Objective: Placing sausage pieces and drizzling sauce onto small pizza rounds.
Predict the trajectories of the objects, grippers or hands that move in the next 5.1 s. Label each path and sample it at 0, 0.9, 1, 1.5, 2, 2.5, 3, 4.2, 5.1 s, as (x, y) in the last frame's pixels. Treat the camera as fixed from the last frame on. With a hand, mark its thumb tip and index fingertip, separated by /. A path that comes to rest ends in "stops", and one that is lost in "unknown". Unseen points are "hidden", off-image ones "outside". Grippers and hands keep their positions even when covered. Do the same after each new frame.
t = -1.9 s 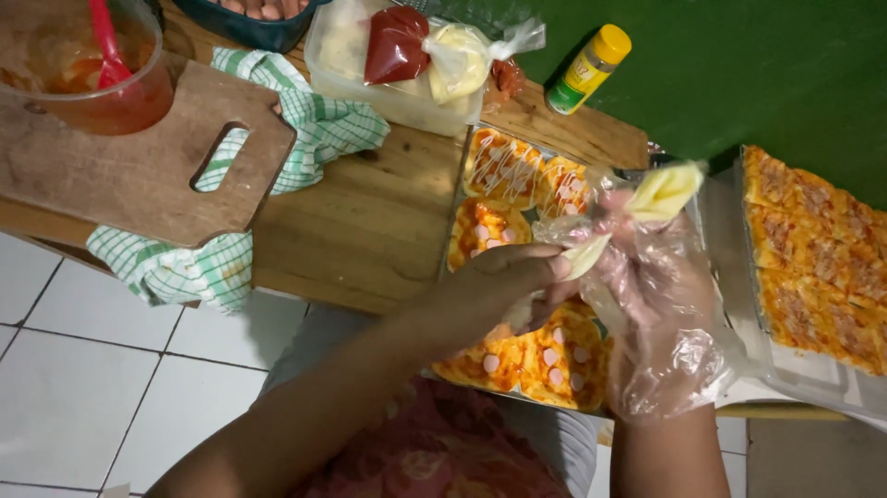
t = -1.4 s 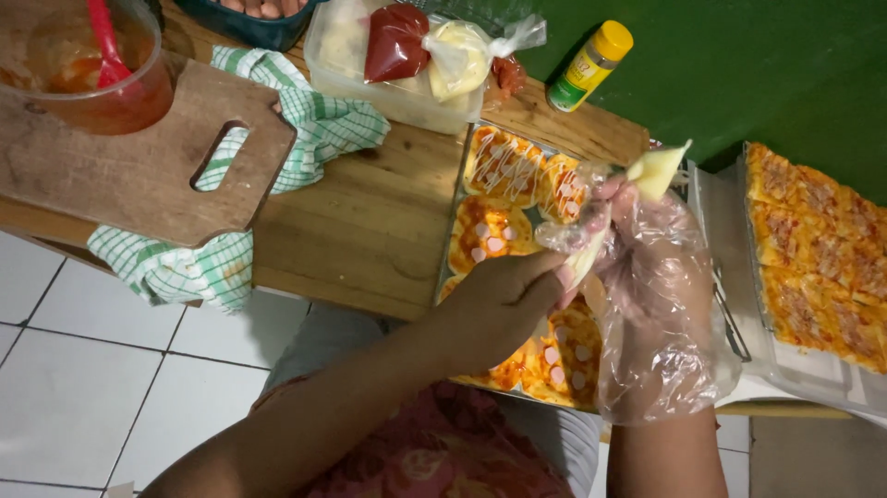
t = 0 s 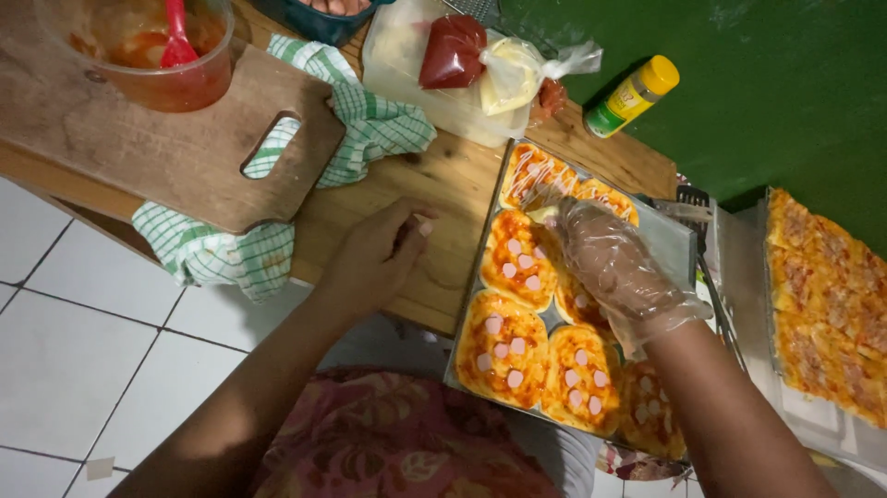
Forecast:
nearly empty mayonnaise piping bag: (549, 217) (520, 240) (512, 248) (524, 242) (551, 219) (522, 255) (516, 266) (529, 275) (577, 233)
right hand: (559, 225)/(564, 228) (511, 236)/(500, 232) (514, 243)/(495, 245) (531, 231)/(515, 244) (551, 230)/(564, 222) (532, 229)/(509, 239) (526, 256)/(517, 278) (539, 255)/(534, 274) (592, 244)/(591, 242)

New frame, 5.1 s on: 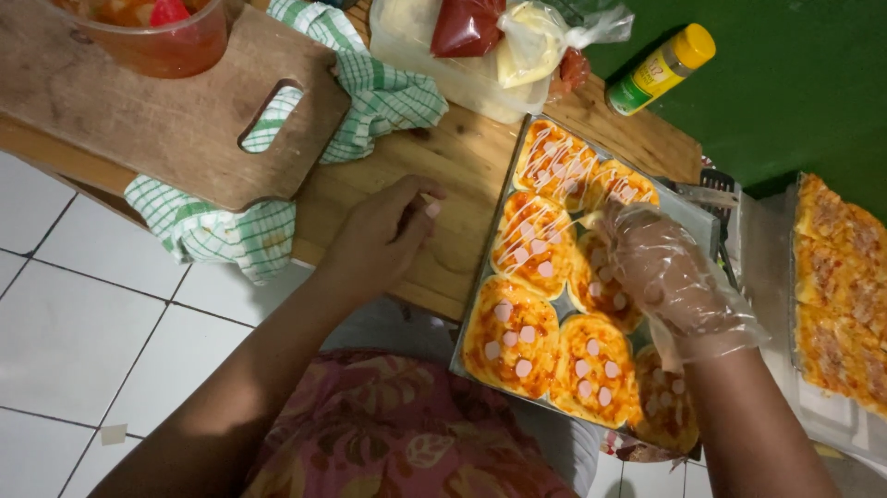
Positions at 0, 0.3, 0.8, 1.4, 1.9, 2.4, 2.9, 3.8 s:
nearly empty mayonnaise piping bag: (593, 219) (596, 225) (550, 276) (596, 240) (573, 271) (563, 288) (592, 265) (576, 290)
right hand: (609, 230)/(608, 228) (602, 234)/(601, 225) (583, 276)/(575, 255) (614, 249)/(600, 243) (613, 255)/(602, 249) (591, 299)/(584, 293) (594, 304)/(586, 299) (622, 305)/(612, 301)

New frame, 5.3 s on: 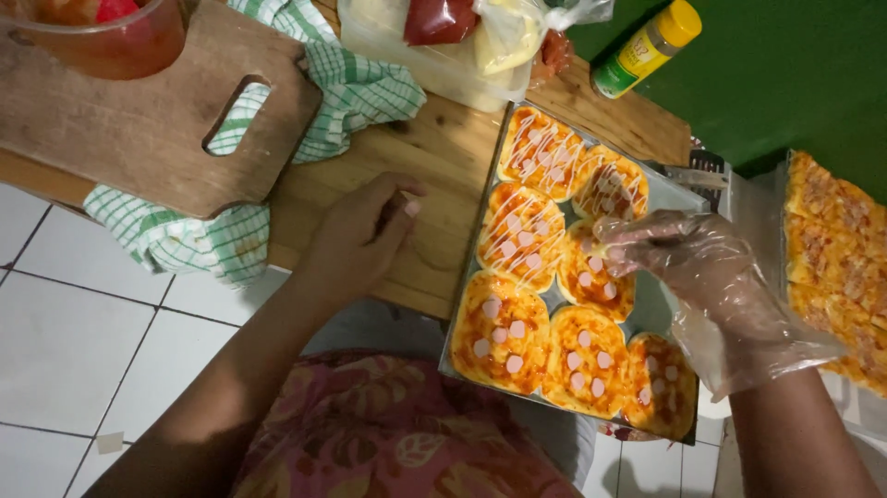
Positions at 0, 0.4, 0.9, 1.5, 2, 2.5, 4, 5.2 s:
nearly empty mayonnaise piping bag: (610, 250) (598, 255) (607, 234) (610, 242) (606, 265) (642, 232) (622, 297) (649, 290)
right hand: (622, 251)/(615, 233) (617, 256)/(605, 240) (624, 231)/(617, 221) (630, 234)/(625, 232) (627, 258)/(618, 251) (662, 232)/(654, 229) (641, 289)/(633, 280) (664, 294)/(652, 281)

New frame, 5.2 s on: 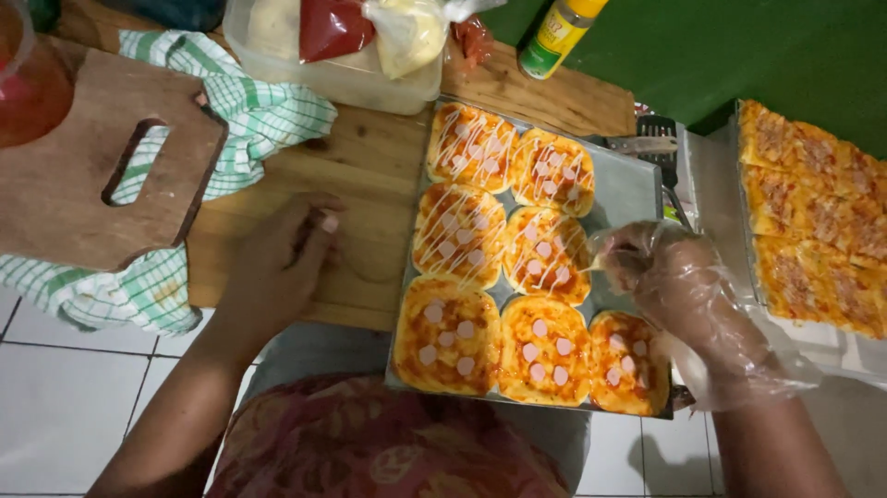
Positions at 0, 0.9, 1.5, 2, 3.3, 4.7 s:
nearly empty mayonnaise piping bag: (600, 261) (606, 284) (684, 334) (689, 364) (654, 302) (651, 305)
left hand: (333, 220)/(340, 210) (333, 221)/(340, 210) (445, 312)/(454, 285) (654, 420)/(634, 375) (554, 356)/(564, 333) (580, 385)/(585, 358)
right hand: (616, 263)/(603, 252) (615, 287)/(609, 273) (732, 312)/(704, 294) (716, 362)/(723, 382) (591, 335)/(601, 305) (638, 302)/(628, 291)

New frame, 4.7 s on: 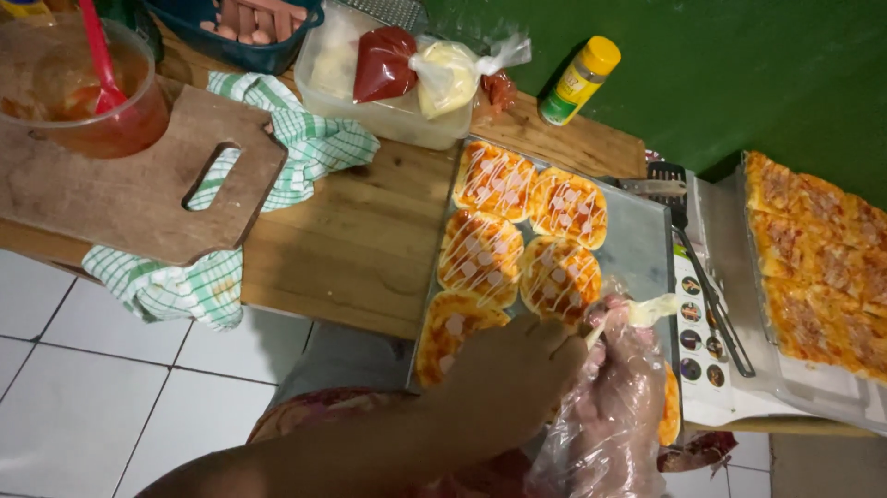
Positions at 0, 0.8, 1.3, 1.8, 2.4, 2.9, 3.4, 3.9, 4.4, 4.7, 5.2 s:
nearly empty mayonnaise piping bag: (631, 317) (672, 337) (687, 293) (621, 262) (605, 283) (586, 290) (584, 293) (581, 298) (595, 299) (603, 301) (606, 285)
left hand: (563, 388)/(568, 362) (579, 452)/(607, 408) (401, 246)/(400, 220) (394, 235)/(393, 226) (390, 230)/(387, 226) (387, 227)/(385, 223) (387, 229)/(387, 226) (388, 230)/(389, 225) (388, 234)/(390, 228) stops
right hand: (621, 317)/(613, 307) (680, 353)/(659, 330) (702, 294)/(679, 269) (633, 264)/(624, 251) (612, 291)/(609, 274) (601, 298)/(589, 277) (601, 299)/(593, 283) (597, 306)/(589, 287) (611, 297)/(604, 287) (618, 307)/(607, 295) (621, 296)/(607, 275)

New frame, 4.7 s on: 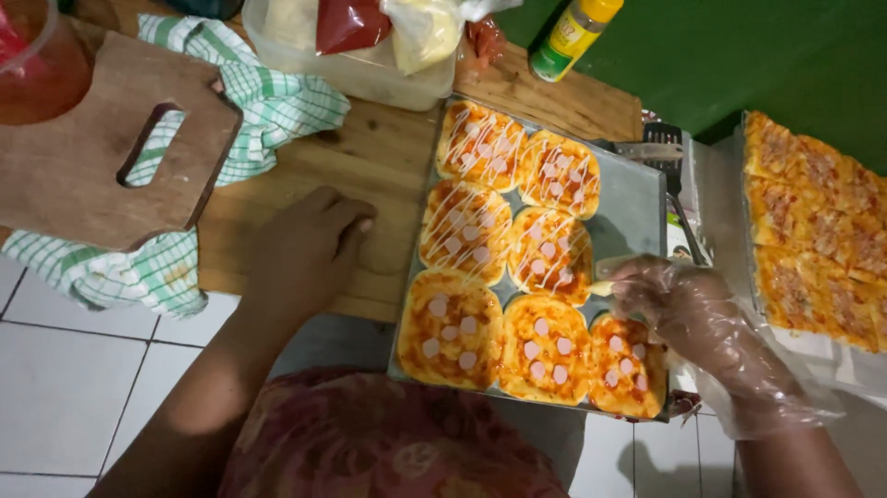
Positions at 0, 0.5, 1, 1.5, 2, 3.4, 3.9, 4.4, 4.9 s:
nearly empty mayonnaise piping bag: (603, 288) (609, 273) (600, 279) (589, 292) (607, 268) (614, 270) (598, 300) (599, 260) (599, 261)
right hand: (619, 294)/(608, 281) (624, 284)/(610, 262) (620, 283)/(611, 273) (605, 295)/(594, 283) (623, 270)/(609, 263) (621, 270)/(617, 263) (607, 295)/(608, 290) (615, 255)/(609, 249) (605, 269)/(591, 253)

